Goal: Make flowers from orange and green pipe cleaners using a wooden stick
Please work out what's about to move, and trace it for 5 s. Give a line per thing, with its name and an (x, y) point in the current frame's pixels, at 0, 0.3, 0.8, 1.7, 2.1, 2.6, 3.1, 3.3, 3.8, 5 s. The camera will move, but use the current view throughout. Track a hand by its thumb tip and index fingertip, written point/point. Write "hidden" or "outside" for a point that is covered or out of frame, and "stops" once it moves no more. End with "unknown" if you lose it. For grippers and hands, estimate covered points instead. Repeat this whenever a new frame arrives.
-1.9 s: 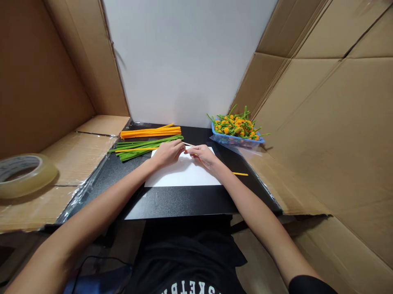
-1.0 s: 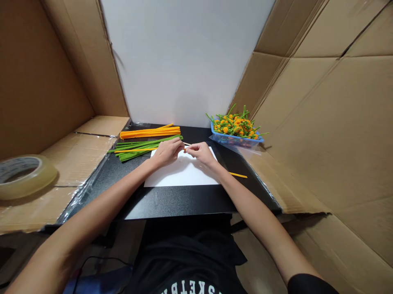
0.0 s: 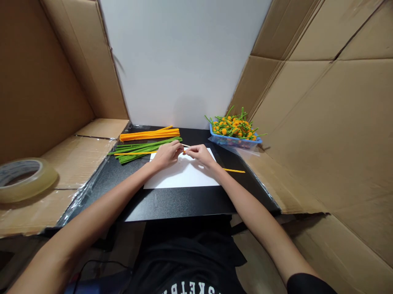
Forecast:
wooden stick: (189, 146) (188, 146) (189, 147) (189, 147) (193, 147) (193, 142) (201, 140) (207, 135) (194, 136) (203, 156)
orange pipe cleaner: (184, 153) (183, 153) (184, 153) (184, 153) (182, 156) (179, 155) (141, 140) (143, 142) (144, 153) (139, 146)
left hand: (180, 150)/(182, 152) (180, 150)/(182, 152) (180, 150)/(182, 151) (180, 151)/(182, 153) (182, 157)/(181, 157) (177, 153)/(179, 156) (151, 134)/(151, 135) (166, 139)/(164, 128) (182, 141)/(184, 139) (182, 152)/(186, 154)
right hand: (186, 152)/(184, 156) (185, 153)/(184, 156) (186, 152)/(184, 156) (186, 153)/(185, 158) (198, 150)/(196, 149) (199, 145)/(196, 144) (200, 144)/(202, 150) (199, 140)/(202, 146) (195, 135)/(188, 145) (184, 157)/(189, 160)

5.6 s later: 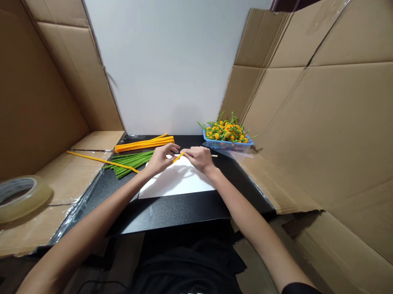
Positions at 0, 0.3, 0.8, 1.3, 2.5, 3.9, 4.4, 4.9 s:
wooden stick: (199, 154) (196, 157) (195, 157) (198, 154) (199, 77) (214, 189) (194, 158) (209, 165)
orange pipe cleaner: (135, 171) (136, 172) (134, 170) (133, 168) (219, 154) (199, 153) (190, 157) (228, 166)
left hand: (180, 156)/(181, 149) (180, 154)/(178, 158) (178, 155)/(178, 159) (184, 155)/(179, 156) (174, 109)/(175, 107) (197, 188)/(193, 186) (184, 164)/(188, 165) (193, 170)/(191, 173)
right hand: (183, 153)/(181, 154) (181, 155)/(177, 156) (177, 159)/(181, 162) (180, 158)/(182, 157) (181, 101)/(182, 108) (194, 181)/(196, 183) (190, 165)/(188, 163) (195, 173)/(197, 177)

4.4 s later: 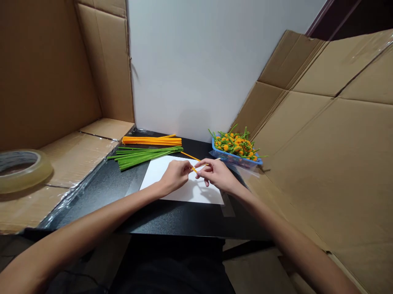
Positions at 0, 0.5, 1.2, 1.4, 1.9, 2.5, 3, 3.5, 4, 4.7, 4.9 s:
wooden stick: (201, 166) (216, 177) (206, 168) (212, 167) (203, 178) (211, 171) (218, 187) (222, 223) (212, 168) (203, 171) (211, 161)
orange pipe cleaner: (198, 164) (237, 183) (217, 163) (225, 174) (229, 170) (234, 179) (234, 177) (233, 178) (233, 188) (199, 171) (217, 196)
left hand: (189, 170)/(193, 172) (200, 179)/(196, 181) (192, 169)/(196, 169) (198, 170)/(198, 173) (190, 183)/(199, 182) (200, 179)/(199, 182) (204, 197)/(204, 202) (201, 213)/(195, 217) (194, 171)/(193, 179) (188, 174)/(191, 176) (196, 162)/(191, 173)
right hand: (197, 173)/(195, 170) (200, 182)/(200, 186) (196, 174)/(195, 177) (198, 176)/(196, 180) (197, 179)/(201, 183) (202, 180)/(201, 184) (207, 193)/(207, 194) (209, 212)/(210, 211) (199, 177)/(198, 179) (200, 172)/(201, 179) (201, 170)/(200, 177)

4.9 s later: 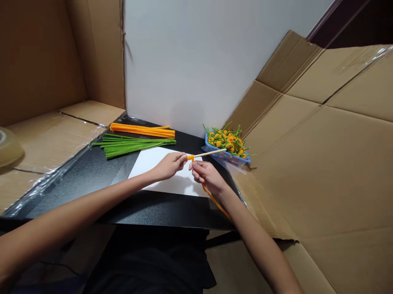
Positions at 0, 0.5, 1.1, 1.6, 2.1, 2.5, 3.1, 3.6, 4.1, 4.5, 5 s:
wooden stick: (203, 154) (192, 160) (194, 173) (203, 188) (208, 179) (198, 169) (205, 162) (207, 190) (198, 161) (201, 159) (198, 175)
orange pipe cleaner: (206, 189) (219, 194) (230, 192) (222, 191) (219, 197) (231, 177) (198, 163) (198, 186) (194, 160) (196, 162) (194, 173)
left hand: (189, 155)/(183, 165) (176, 162)/(179, 163) (177, 168)/(179, 173) (186, 178)/(178, 182) (193, 171)/(181, 177) (177, 168)/(182, 170) (191, 159)/(183, 168) (190, 182)/(178, 184) (177, 161)/(181, 162) (185, 158)/(180, 167) (177, 171)/(180, 174)
right hand: (193, 163)/(191, 170) (188, 164)/(191, 172) (191, 176)/(200, 181) (198, 175)/(205, 181) (200, 174)/(200, 181) (200, 170)/(199, 175) (198, 167)/(195, 171) (202, 187)/(201, 189) (199, 166)/(194, 163) (197, 166)/(194, 168) (200, 174)/(205, 181)

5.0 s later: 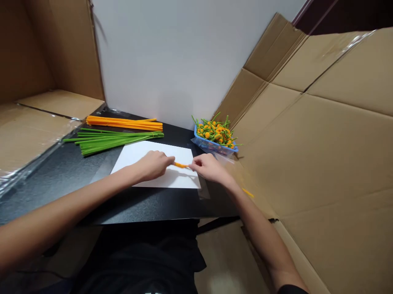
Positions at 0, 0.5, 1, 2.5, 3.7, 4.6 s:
wooden stick: (187, 167) (191, 178) (192, 161) (194, 167) (190, 157) (187, 161)
orange pipe cleaner: (183, 166) (186, 175) (188, 160) (189, 166) (185, 156) (183, 161)
left hand: (165, 165)/(169, 167) (177, 171)/(165, 176) (178, 157)/(168, 165) (179, 164)/(168, 171) (173, 153)/(165, 160) (169, 160)/(164, 165)
right hand: (189, 166)/(194, 172) (191, 168)/(195, 173) (189, 166)/(192, 172) (195, 163)/(199, 169) (194, 161)/(198, 170) (191, 157)/(198, 163)

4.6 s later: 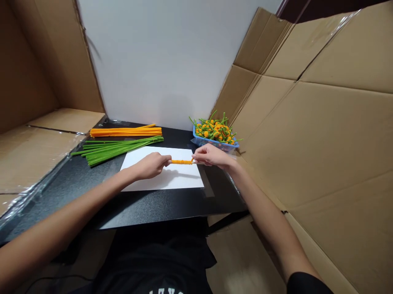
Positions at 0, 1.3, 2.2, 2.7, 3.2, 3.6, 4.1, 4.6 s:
wooden stick: (187, 163) (186, 155) (187, 155) (189, 151) (193, 153) (197, 167) (197, 215) (188, 191)
orange pipe cleaner: (182, 163) (181, 155) (182, 156) (187, 153) (190, 156) (193, 169) (182, 212) (179, 193)
left hand: (169, 163)/(165, 169) (165, 159)/(166, 161) (169, 159)/(167, 165) (178, 160)/(174, 167) (180, 165)/(174, 173) (181, 179)/(173, 181) unknown
right hand: (190, 158)/(197, 163) (189, 160)/(191, 167) (196, 153)/(194, 155) (199, 145)/(203, 147) (198, 147)/(202, 149) (206, 163)/(206, 161) (226, 226)/(213, 221) (204, 202)/(189, 186)

